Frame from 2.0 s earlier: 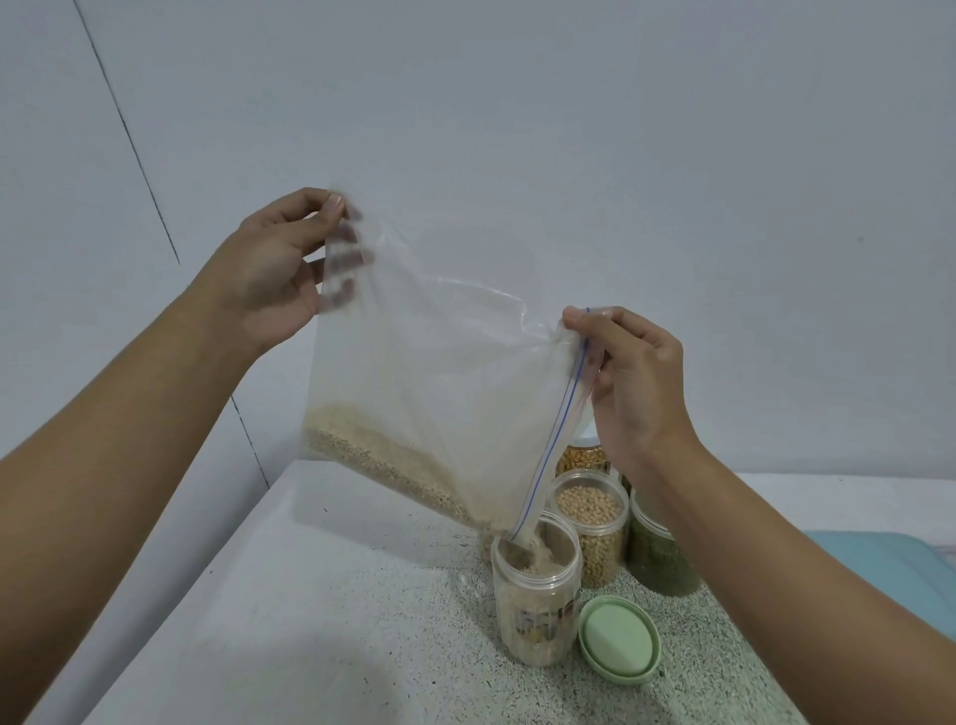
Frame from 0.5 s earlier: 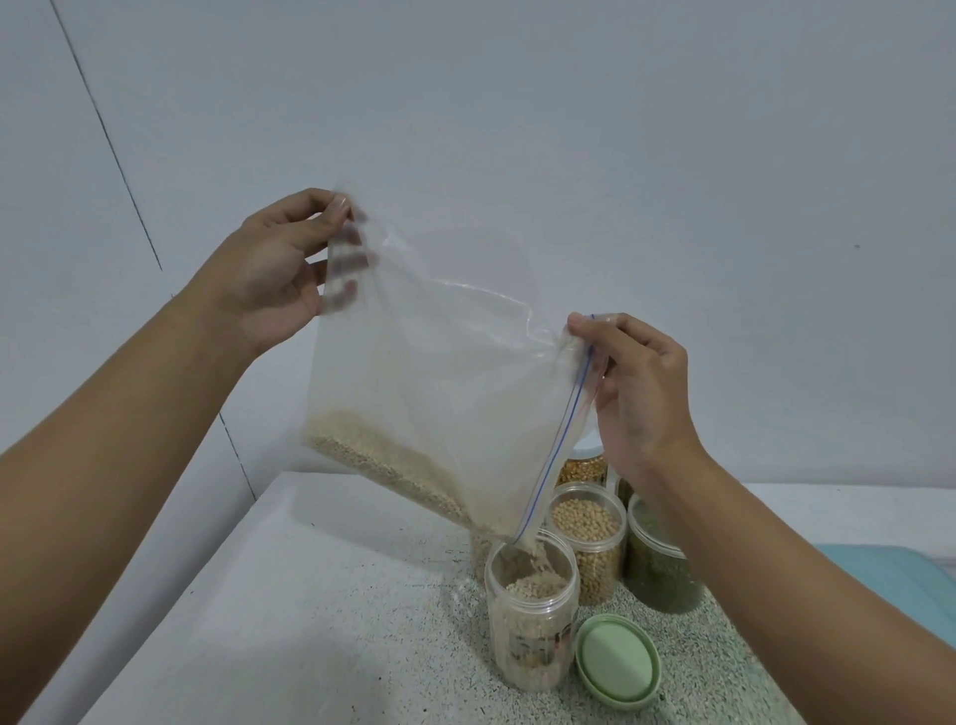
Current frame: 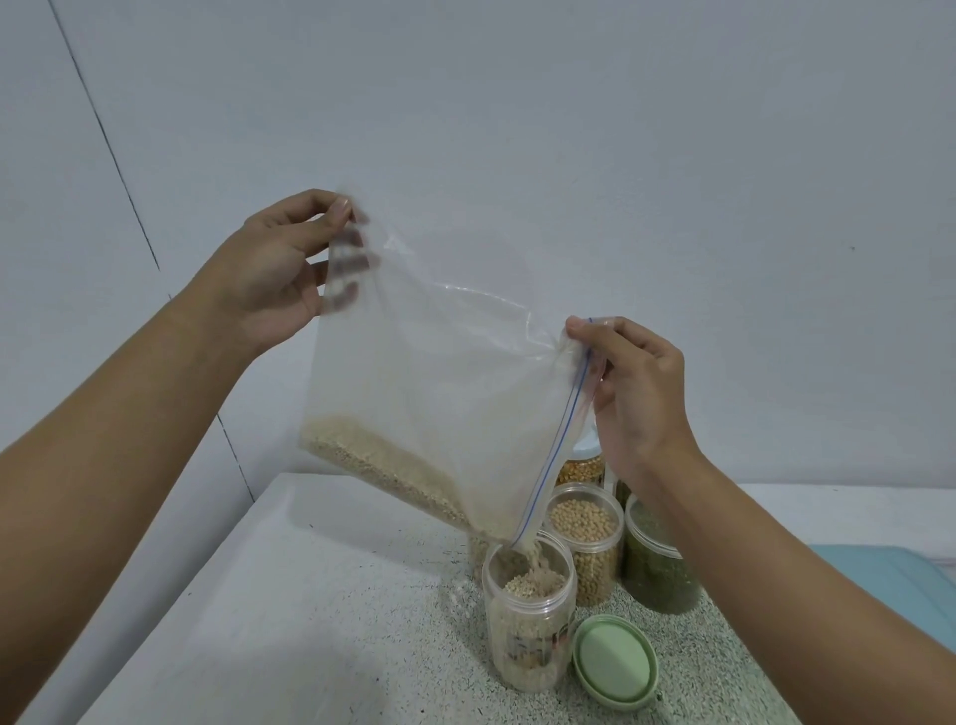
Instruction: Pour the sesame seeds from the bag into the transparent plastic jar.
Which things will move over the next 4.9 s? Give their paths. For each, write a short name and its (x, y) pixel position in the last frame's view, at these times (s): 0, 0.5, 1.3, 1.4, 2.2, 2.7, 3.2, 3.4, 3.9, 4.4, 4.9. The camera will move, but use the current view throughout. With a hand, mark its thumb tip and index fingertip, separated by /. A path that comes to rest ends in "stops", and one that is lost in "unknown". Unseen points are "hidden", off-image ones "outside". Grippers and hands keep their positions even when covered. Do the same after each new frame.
clear zip bag with blue seal: (441, 392) (432, 390) (427, 391) (427, 394) (427, 395) (427, 391) (436, 390) (443, 391) (454, 397) (460, 396) (457, 411)
left hand: (356, 206)/(363, 218) (347, 203)/(353, 214) (346, 192)/(353, 204) (346, 192)/(352, 204) (346, 191)/(353, 206) (348, 182)/(356, 198) (360, 185)/(367, 197) (368, 187)/(373, 200) (379, 174)/(387, 187) (397, 178)/(401, 194) (400, 206)/(404, 222)
right hand: (566, 327)/(586, 350) (558, 326)/(577, 347) (558, 329)/(577, 348) (559, 331)/(578, 350) (564, 335)/(581, 354) (563, 332)/(582, 355) (572, 335)/(587, 352) (578, 336)/(595, 358) (600, 339)/(616, 357) (605, 345)/(618, 364) (592, 360)/(605, 379)

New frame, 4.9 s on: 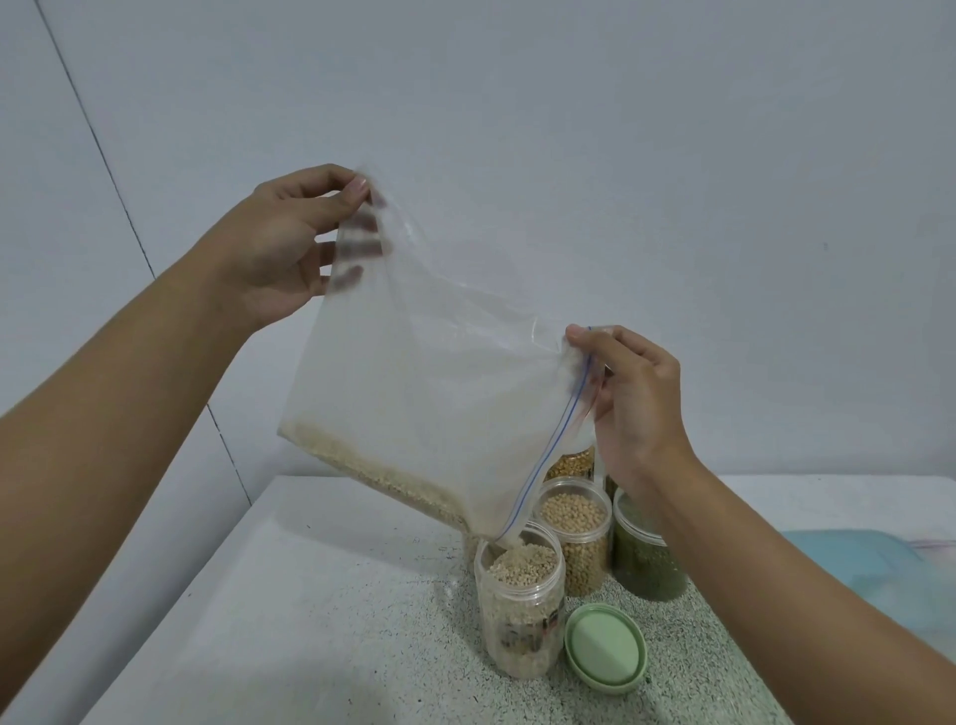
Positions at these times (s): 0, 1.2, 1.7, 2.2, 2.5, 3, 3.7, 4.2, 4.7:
left hand: (378, 187)/(381, 202) (371, 185)/(376, 197) (373, 190)/(378, 202) (376, 187)/(382, 201) (379, 185)/(385, 200) (386, 179)/(395, 197) (413, 170)/(420, 197) (411, 179)/(408, 209) (415, 175)/(416, 202)
right hand: (567, 335)/(579, 353) (558, 335)/(570, 351) (559, 337)/(576, 355) (560, 336)/(574, 356) (566, 337)/(582, 358) (571, 341)/(580, 355) (590, 342)/(605, 375) (603, 340)/(601, 371) (602, 343)/(605, 375)

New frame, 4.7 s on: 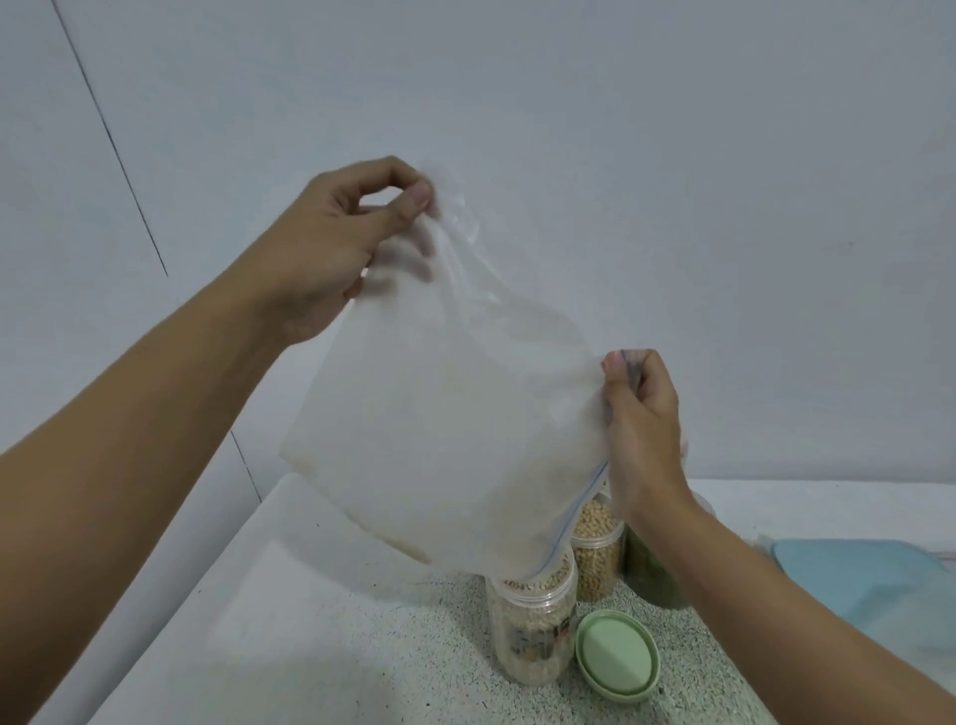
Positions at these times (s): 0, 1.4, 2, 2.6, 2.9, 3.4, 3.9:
clear zip bag with blue seal: (456, 404) (444, 435) (455, 425) (485, 374) (515, 407) (492, 384) (480, 397)
left hand: (426, 182)/(427, 209) (416, 249)/(424, 279) (325, 402)/(325, 441) (402, 291)/(386, 330) (454, 310)/(437, 347) (393, 284)/(379, 324) (365, 280)/(358, 317)
right hand: (615, 351)/(619, 384) (585, 364)/(590, 389) (585, 376)/(605, 382) (649, 368)/(646, 392) (652, 388)/(653, 410) (655, 361)/(652, 383) (658, 356)/(650, 377)

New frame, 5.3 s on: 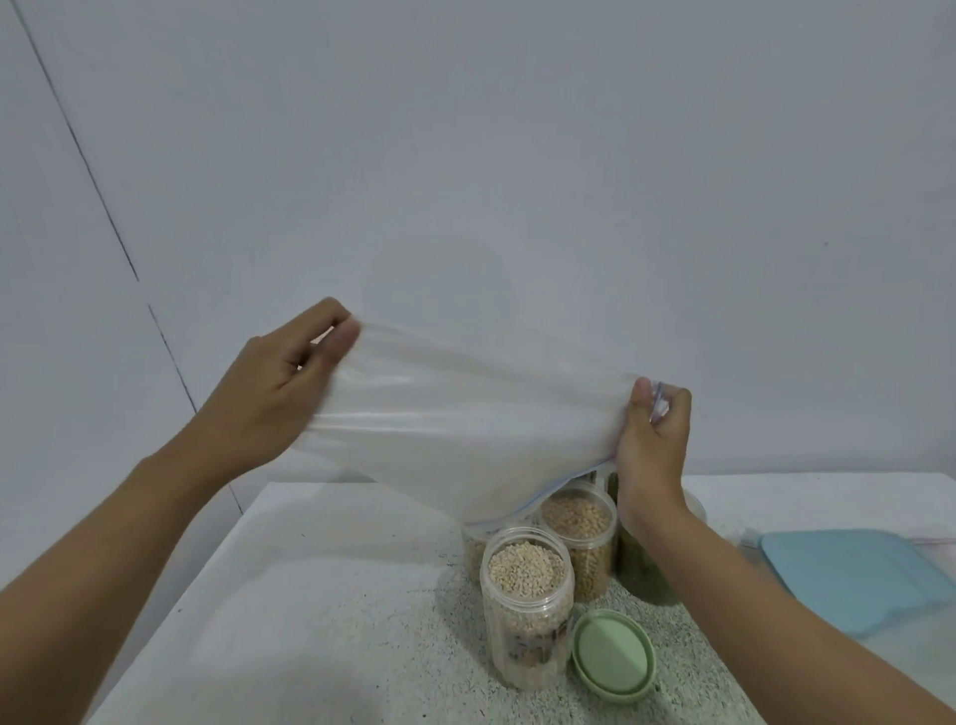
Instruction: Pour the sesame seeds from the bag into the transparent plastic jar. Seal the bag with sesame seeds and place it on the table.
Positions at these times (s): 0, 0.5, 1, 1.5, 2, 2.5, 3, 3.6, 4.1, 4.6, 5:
clear zip bag with blue seal: (478, 419) (459, 433) (443, 475) (432, 506) (412, 524) (489, 566) (621, 549) (797, 570) outside outside outside
left hand: (353, 323)/(349, 356) (318, 324)/(313, 361) (321, 438)/(309, 449) (335, 507)/(311, 523) (400, 408)/(402, 382) (508, 385)/(499, 411) (577, 368)/(580, 392) (658, 386)/(669, 403) (781, 434)/(783, 427) (808, 542)/(814, 561) (776, 564)/(768, 586)
right hand: (649, 379)/(643, 393) (608, 368)/(618, 368) (573, 350)/(573, 351) (495, 370)/(498, 343) (477, 388)/(471, 364) (537, 426)/(548, 420) (711, 523)/(692, 498) (826, 439)/(789, 445) (927, 471)/(893, 476) outside/(935, 563) outside/(952, 589)

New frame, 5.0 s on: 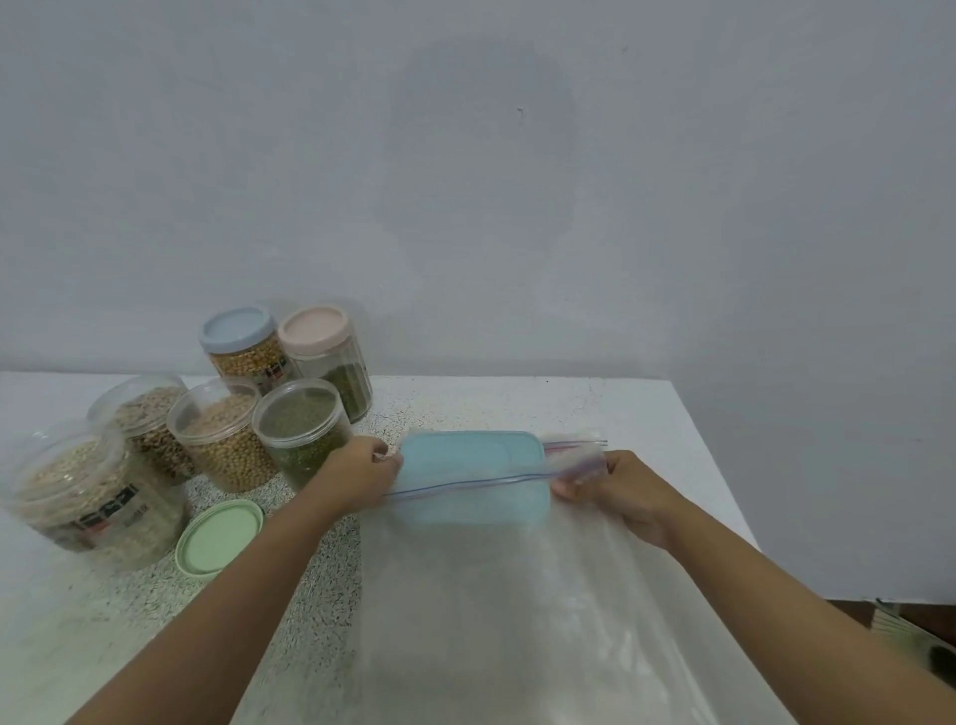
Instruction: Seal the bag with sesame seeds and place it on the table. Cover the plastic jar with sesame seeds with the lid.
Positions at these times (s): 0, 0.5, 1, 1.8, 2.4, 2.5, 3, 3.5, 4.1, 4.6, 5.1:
clear zip bag with blue seal: (515, 613) (525, 594) (522, 594) (514, 580) (511, 549) stops
clear plastic sesame jar: (93, 499) (93, 499) (93, 499) (93, 499) (93, 499) (93, 499) (93, 499) (92, 497) (164, 494) (178, 500) (174, 500)
round green jar lid: (218, 538) (218, 538) (218, 538) (218, 538) (218, 538) (218, 538) (218, 538) (202, 538) (129, 483) (44, 444) (29, 456)
rectangular container with blue lid: (471, 478) (476, 471) (469, 357) (488, 466) stops
left hand: (402, 453)/(394, 472) (415, 417)/(408, 432) (387, 324)/(385, 329) (417, 430)/(411, 445) (362, 453)/(377, 460) (327, 451)/(342, 459) (38, 447)/(56, 448) (25, 469)/(64, 405) (114, 537)/(111, 445) (129, 533)/(135, 448) (120, 530)/(135, 454)
right hand: (553, 490)/(551, 478) (567, 457)/(563, 455) (562, 464)/(564, 465) (570, 446)/(580, 434) (517, 411)/(514, 421) (480, 415)/(479, 427) (231, 490)/(231, 494) (178, 559)/(192, 479) (100, 464)/(115, 425) (14, 482)/(57, 449) outside/(4, 423)

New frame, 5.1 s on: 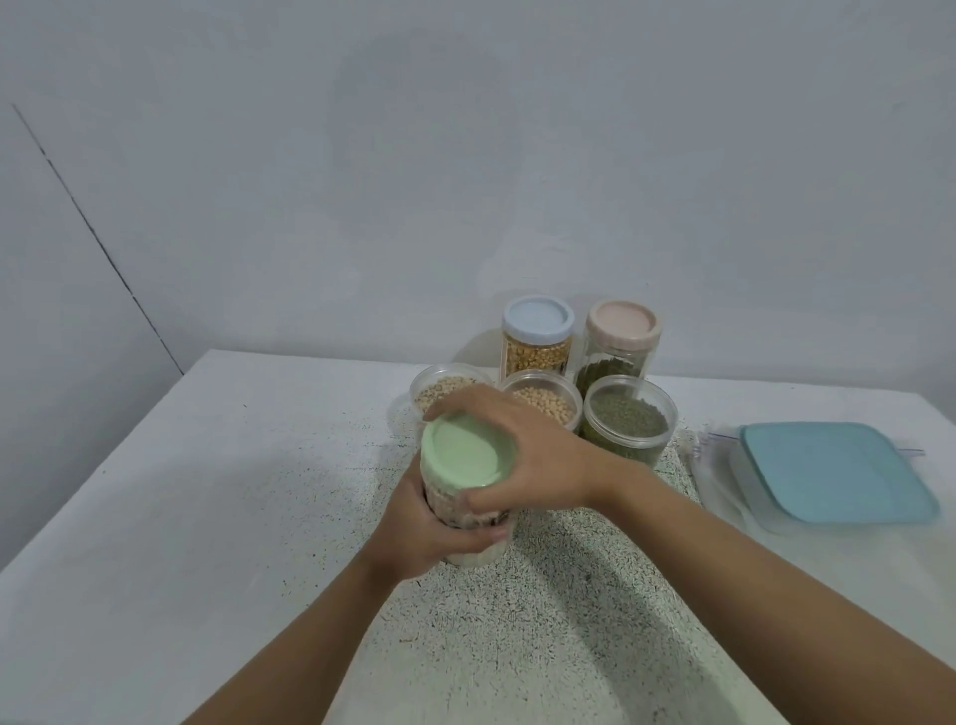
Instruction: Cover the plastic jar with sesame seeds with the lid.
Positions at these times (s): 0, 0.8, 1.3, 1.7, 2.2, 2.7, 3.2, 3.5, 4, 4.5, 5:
clear plastic sesame jar: (471, 496) (471, 500) (472, 496) (470, 498) (470, 497) (469, 496) (470, 497) (468, 498) (469, 500) (416, 441) (438, 282)
round green jar lid: (468, 450) (465, 455) (469, 452) (466, 455) (468, 458) (465, 457) (466, 456) (462, 455) (464, 451) (399, 372) (428, 204)
left hand: (493, 530)/(468, 449) (489, 531)/(471, 455) (492, 528)/(471, 450) (489, 534)/(472, 452) (490, 533)/(476, 454) (489, 535)/(473, 458) (486, 533)/(471, 451) (486, 530)/(463, 455) (491, 535)/(458, 432) (461, 455)/(402, 373) (470, 282)/(427, 217)
right hand: (457, 499)/(427, 413) (451, 501)/(415, 433) (433, 456)/(477, 400) (435, 486)/(418, 424) (456, 507)/(406, 434) (430, 498)/(417, 435) (431, 490)/(419, 439) (422, 484)/(419, 437) (423, 483)/(425, 421) (518, 369)/(501, 374) (459, 190)/(457, 201)

